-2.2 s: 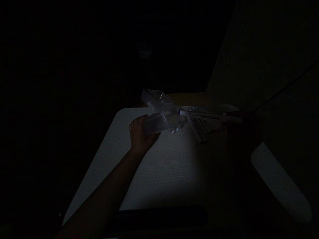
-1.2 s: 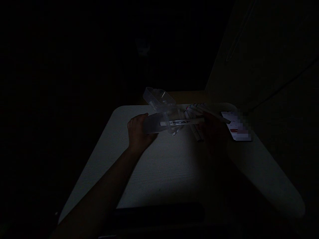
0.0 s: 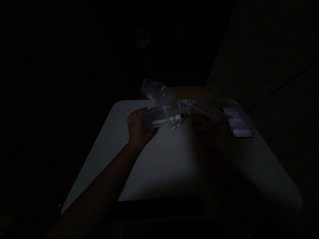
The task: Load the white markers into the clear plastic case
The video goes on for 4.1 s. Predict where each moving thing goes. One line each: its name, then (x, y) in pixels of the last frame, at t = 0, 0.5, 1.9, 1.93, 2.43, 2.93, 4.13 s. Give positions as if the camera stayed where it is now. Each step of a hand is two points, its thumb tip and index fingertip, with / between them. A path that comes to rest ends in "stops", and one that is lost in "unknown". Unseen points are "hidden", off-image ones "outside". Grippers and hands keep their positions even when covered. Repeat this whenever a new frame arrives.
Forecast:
right hand: (192, 118)/(187, 116) (213, 119)/(215, 110) (216, 120)/(217, 117) stops

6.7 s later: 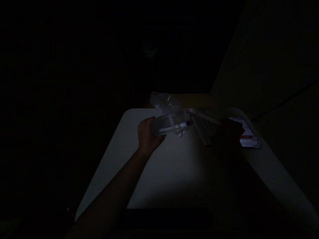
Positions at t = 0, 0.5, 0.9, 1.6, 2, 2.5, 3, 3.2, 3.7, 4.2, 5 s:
white marker with pink end: (207, 118) hidden hidden (199, 126) (199, 128) (191, 131) (182, 131) (180, 132) (177, 132) stops
left hand: (165, 132)/(155, 118) (164, 132)/(156, 118) (163, 132)/(154, 118) (163, 132)/(156, 118) (163, 133)/(156, 119) (162, 135)/(159, 120) stops

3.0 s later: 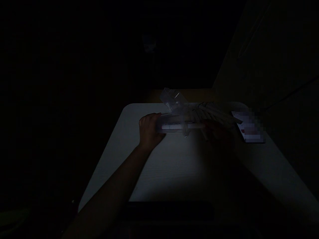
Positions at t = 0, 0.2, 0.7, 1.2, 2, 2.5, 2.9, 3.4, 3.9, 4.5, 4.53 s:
right hand: (206, 127)/(198, 122) (202, 128)/(193, 124) (200, 130)/(189, 124) (198, 130)/(186, 125) (195, 130)/(185, 128) (196, 131)/(185, 125) (202, 130)/(192, 122) (205, 127)/(197, 121) stops

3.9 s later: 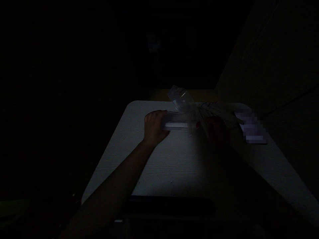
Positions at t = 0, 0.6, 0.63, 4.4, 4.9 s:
clear plastic case with hinged lid: (178, 119) (178, 120) (178, 120) (176, 119) (173, 115)
white marker with pink end: (182, 125) (182, 126) (182, 126) (181, 124) (178, 119)
left hand: (167, 128)/(166, 112) (167, 127)/(167, 113) (167, 127)/(167, 113) (168, 126)/(164, 111) (166, 125)/(160, 109)

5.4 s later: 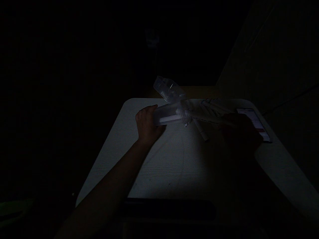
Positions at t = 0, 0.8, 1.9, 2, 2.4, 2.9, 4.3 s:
clear plastic case with hinged lid: (171, 113) (175, 117) stops
white marker with printed barrel: (204, 118) (188, 123) (182, 124) (181, 124) (179, 125) (177, 124) (176, 124)
left hand: (163, 123)/(157, 106) (163, 126)/(162, 108) stops
right hand: (219, 124)/(218, 118) (207, 126)/(201, 117) (204, 127)/(195, 119) (203, 127)/(194, 120) (200, 129)/(191, 122) (199, 133)/(188, 121) (195, 135)/(185, 120)

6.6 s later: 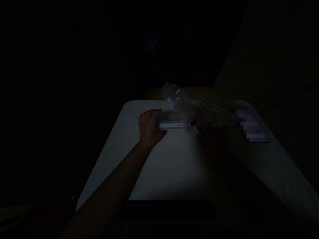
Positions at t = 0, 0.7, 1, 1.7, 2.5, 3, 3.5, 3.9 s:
white marker with dark band: (197, 129) (202, 122) (207, 121) (231, 114) (212, 125) (204, 125) (196, 126) (194, 125)
right hand: (200, 134)/(200, 132) (206, 125)/(203, 122) (213, 121)/(212, 119) (270, 114)/(259, 117) (236, 121)/(237, 114) (226, 125)/(229, 116) (215, 128)/(217, 118) (214, 126)/(215, 118)

